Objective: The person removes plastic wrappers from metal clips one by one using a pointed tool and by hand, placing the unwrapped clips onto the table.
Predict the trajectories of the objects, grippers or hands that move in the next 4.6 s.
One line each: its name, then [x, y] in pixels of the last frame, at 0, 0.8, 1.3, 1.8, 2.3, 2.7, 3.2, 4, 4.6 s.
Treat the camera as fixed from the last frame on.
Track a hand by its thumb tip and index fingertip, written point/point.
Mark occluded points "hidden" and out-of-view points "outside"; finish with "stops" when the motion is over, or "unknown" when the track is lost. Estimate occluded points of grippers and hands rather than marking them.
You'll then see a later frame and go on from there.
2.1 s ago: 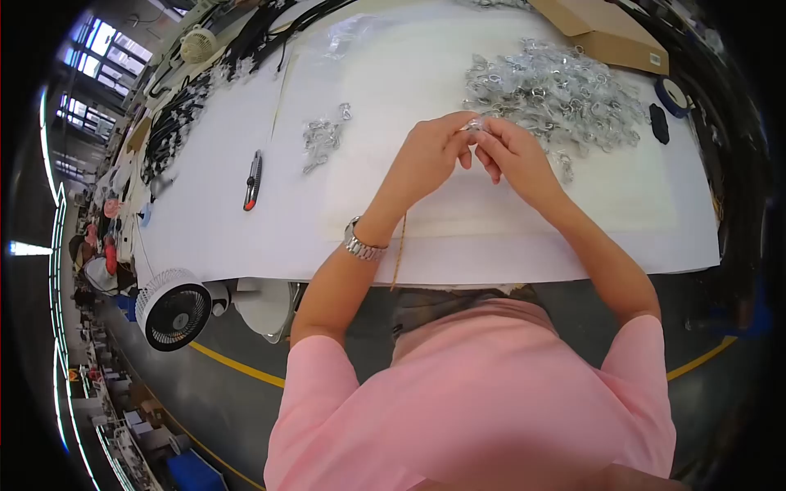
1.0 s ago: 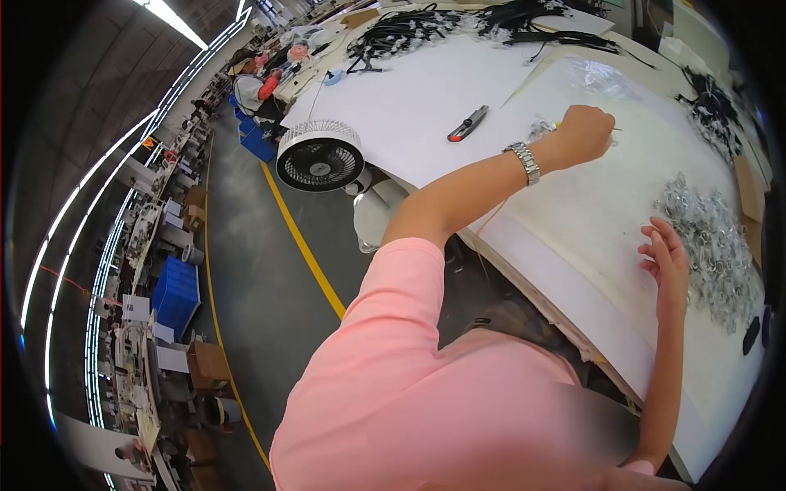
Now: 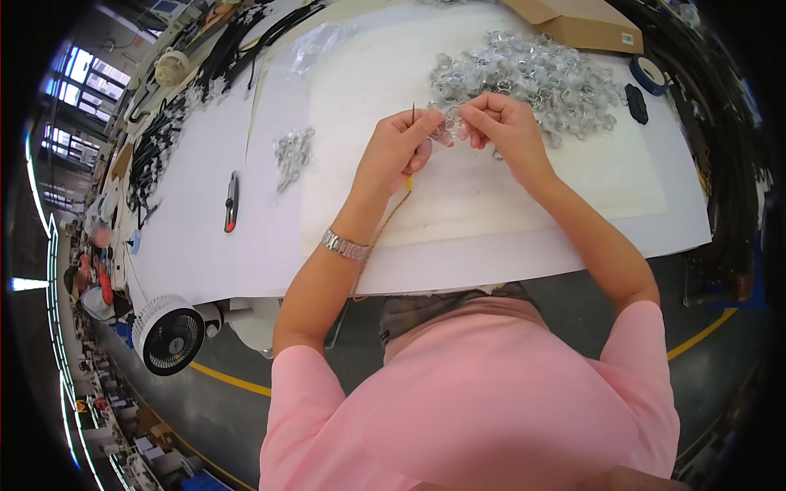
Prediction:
pointed tool with yellow handle and cord: [411, 150] [414, 159] [403, 146] [412, 132] [430, 139] [406, 151] [422, 138] [397, 167] [349, 153]
silver swivel clip: [451, 120] [450, 138] [431, 126] [442, 121] [446, 121] [452, 147] [446, 143] [434, 138] [476, 95]
small clear plastic wrapper: [452, 126] [459, 124] [459, 112] [459, 115] [444, 117] [446, 136] [426, 127] [433, 136] [481, 85]
left hand: [435, 112]/[442, 126] [450, 140]/[451, 143] [431, 119]/[435, 122] [438, 121]/[440, 116] [456, 126]/[460, 115] [437, 125]/[439, 134] [442, 130]/[443, 132] [429, 142]/[454, 136] [366, 139]/[371, 135]
right hand: [465, 111]/[464, 117] [471, 103]/[453, 106] [485, 96]/[467, 104] [475, 103]/[459, 110] [464, 113]/[444, 121] [451, 130]/[440, 148] [446, 144]/[452, 149] [446, 140]/[446, 159] [501, 78]/[476, 77]

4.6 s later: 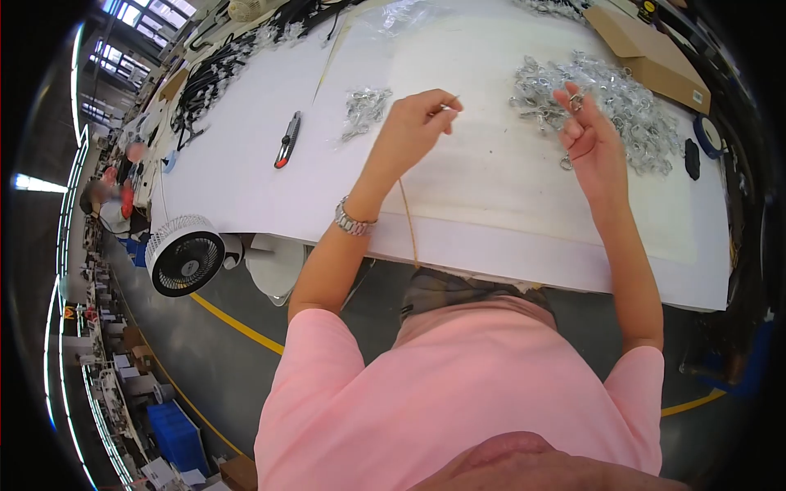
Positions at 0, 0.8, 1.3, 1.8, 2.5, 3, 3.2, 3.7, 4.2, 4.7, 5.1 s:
pointed tool with yellow handle and cord: [432, 120] [465, 119] [497, 136] [496, 150] [508, 150] [501, 146] [495, 136] [494, 135] [510, 132] [494, 138] [501, 127]
silver swivel clip: hidden [495, 132] [536, 132] [537, 126] [537, 127] [532, 125] [518, 117] [528, 118] [537, 123] [533, 148] [529, 143]
small clear plastic wrapper: hidden [493, 135] [533, 135] [538, 133] [545, 118] [542, 123] [548, 119] [543, 120] [536, 116] [520, 112] [511, 121]
left hand: [453, 112]/[457, 110] [478, 136]/[474, 137] [527, 123]/[525, 135] [529, 132]/[530, 144] [539, 136]/[543, 141] [535, 133]/[533, 140] [524, 115]/[526, 126] [522, 115]/[528, 111] [538, 125]/[536, 113] [532, 124]/[532, 128] [524, 127]/[518, 132]
right hand: [592, 96]/[569, 87] [507, 136]/[501, 129] [543, 119]/[537, 123] [548, 120]/[544, 126] [555, 109]/[542, 114] [559, 114]/[540, 116] [568, 112]/[547, 115] [563, 114]/[542, 117] [553, 121]/[534, 123] [533, 129]/[520, 140] [524, 144]/[519, 148]

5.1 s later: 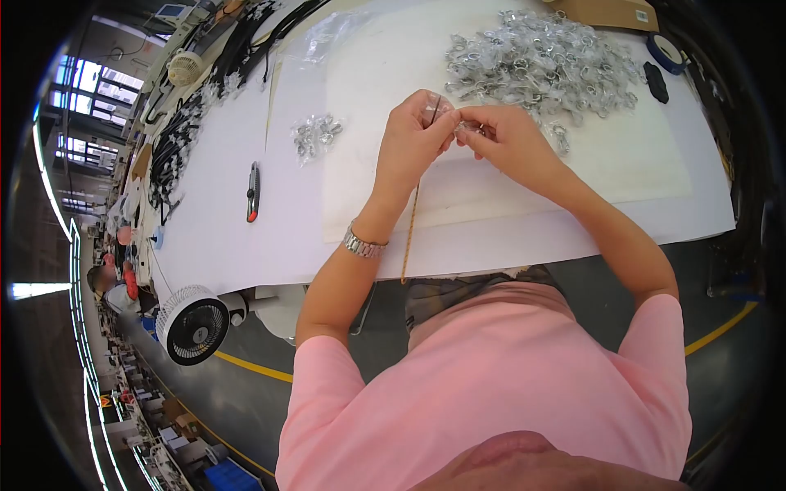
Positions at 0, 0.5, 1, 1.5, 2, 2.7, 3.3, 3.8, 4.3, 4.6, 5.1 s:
pointed tool with yellow handle and cord: [432, 122] [408, 133] [421, 147] [294, 145] [283, 148] [348, 114] [417, 145] [436, 156] [433, 148] [428, 138] [405, 124]
silver swivel clip: hidden hidden hidden hidden hidden [393, 101] [463, 109] [462, 157] [462, 148] [457, 147] [451, 113]
small clear plastic wrapper: hidden hidden hidden hidden hidden [398, 105] [463, 119] [484, 99] [468, 111] [481, 101] [473, 112]
left hand: [456, 113]/[452, 120] [422, 102]/[437, 94] [451, 119]/[468, 107] [310, 139]/[303, 145] [297, 150]/[291, 148] [373, 101]/[372, 101] [444, 110]/[447, 133] [468, 130]/[477, 144] [463, 128]/[471, 129] [448, 130]/[450, 130] [437, 105]/[438, 111]
right hand: [461, 131]/[459, 136] [469, 125]/[464, 137] [464, 120]/[459, 134] [514, 64]/[486, 69] [461, 138]/[448, 143] [456, 134]/[450, 136] [482, 96]/[478, 113] [486, 87]/[486, 98] [479, 97]/[462, 103] [492, 85]/[478, 91] [476, 100]/[469, 109]

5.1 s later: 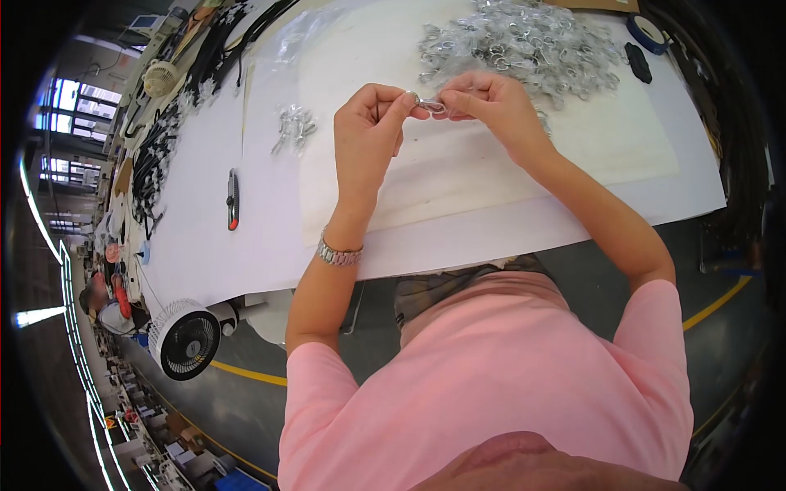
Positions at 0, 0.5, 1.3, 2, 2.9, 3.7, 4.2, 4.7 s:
pointed tool with yellow handle and cord: [377, 119] [383, 135] [394, 127] [378, 136] [393, 142] [390, 134] [407, 132] [397, 120]
silver swivel clip: [425, 104] [430, 103] [437, 95] [440, 110] [432, 127] [430, 109] [436, 110] [477, 81]
small clear plastic wrapper: [448, 102] [455, 92] [445, 89] [438, 90] [406, 100] [415, 101] [430, 108] [462, 77]
left hand: [409, 97]/[411, 103] [411, 98]/[412, 102] [429, 99]/[428, 113] [406, 86]/[413, 98] [426, 110]/[421, 107] [402, 102]/[422, 90] [432, 117]/[445, 101] [408, 110]/[423, 110]
right hand: [451, 89]/[444, 99] [468, 72]/[450, 89] [461, 78]/[436, 84] [440, 98]/[425, 115] [438, 110]/[423, 136] [444, 108]/[438, 119] [446, 109]/[438, 115] [465, 80]/[456, 79]

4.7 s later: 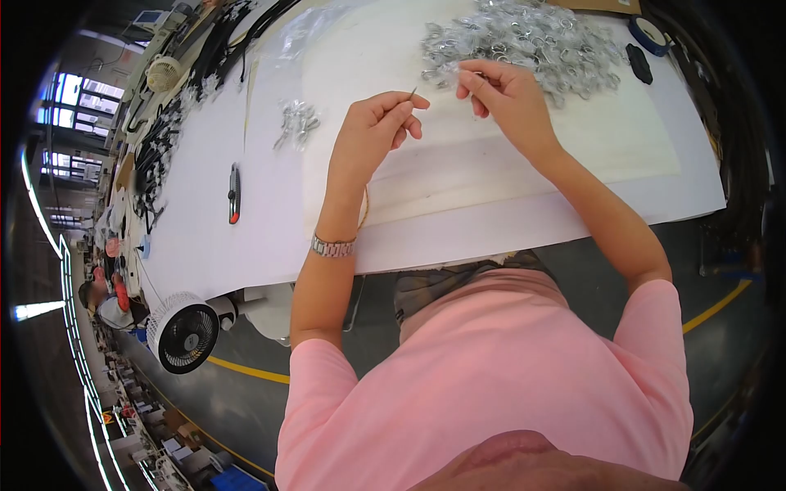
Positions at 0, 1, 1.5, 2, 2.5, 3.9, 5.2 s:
pointed tool with yellow handle and cord: [399, 115] hidden hidden hidden hidden [353, 123] [388, 125]
silver swivel clip: hidden hidden hidden hidden hidden [390, 99] [432, 97]
small clear plastic wrapper: hidden hidden hidden hidden hidden [392, 96] [432, 93]
left hand: [410, 105]/[425, 106] [284, 130]/[281, 128] [280, 131]/[277, 130] [279, 137]/[279, 138] [278, 132]/[275, 132] [377, 84]/[378, 93] [418, 88]/[418, 102]
right hand: [466, 76]/[458, 75] [389, 436]/[374, 425] [399, 447]/[389, 435] [394, 455]/[388, 440] [389, 454]/[387, 438] [416, 107]/[410, 95] [442, 82]/[441, 97]

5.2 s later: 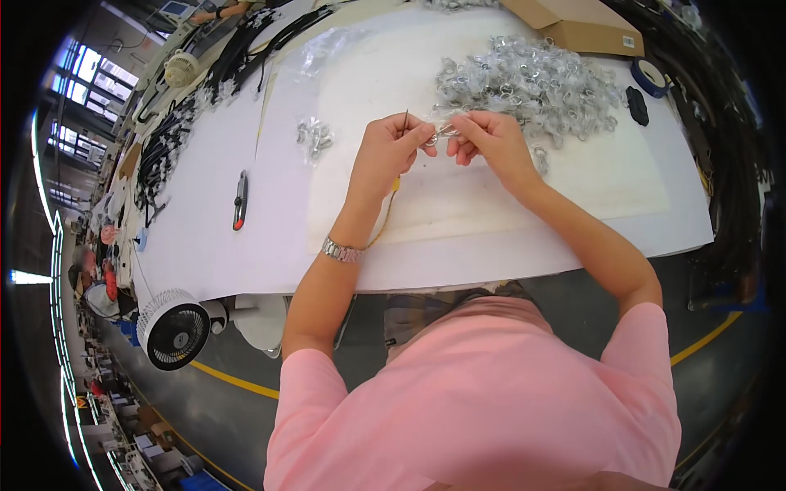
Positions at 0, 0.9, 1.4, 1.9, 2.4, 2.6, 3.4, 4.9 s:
pointed tool with yellow handle and cord: [400, 153] [415, 137] [414, 137] [421, 143] [417, 161] [422, 167] [425, 145] [416, 146]
silver swivel clip: [443, 131] [441, 149] [447, 140] [455, 150] [453, 127] [460, 134] [458, 135] [448, 133]
small clear plastic wrapper: [443, 128] [446, 145] [450, 145] [461, 161] [459, 136] [451, 128] [460, 122] [444, 123]
left hand: [432, 122]/[430, 135] [440, 138]/[436, 145] [439, 130]/[435, 146] [436, 132]/[437, 135] [448, 136]/[456, 140] [455, 146]/[460, 154] [456, 144]/[458, 148] [443, 124]/[445, 140]
right hand: [454, 118]/[451, 132] [451, 139]/[451, 144] [451, 145]/[447, 155] [449, 143]/[444, 160] [459, 108]/[435, 122] [466, 99]/[435, 112] [476, 105]/[455, 118] [456, 118]/[436, 124]

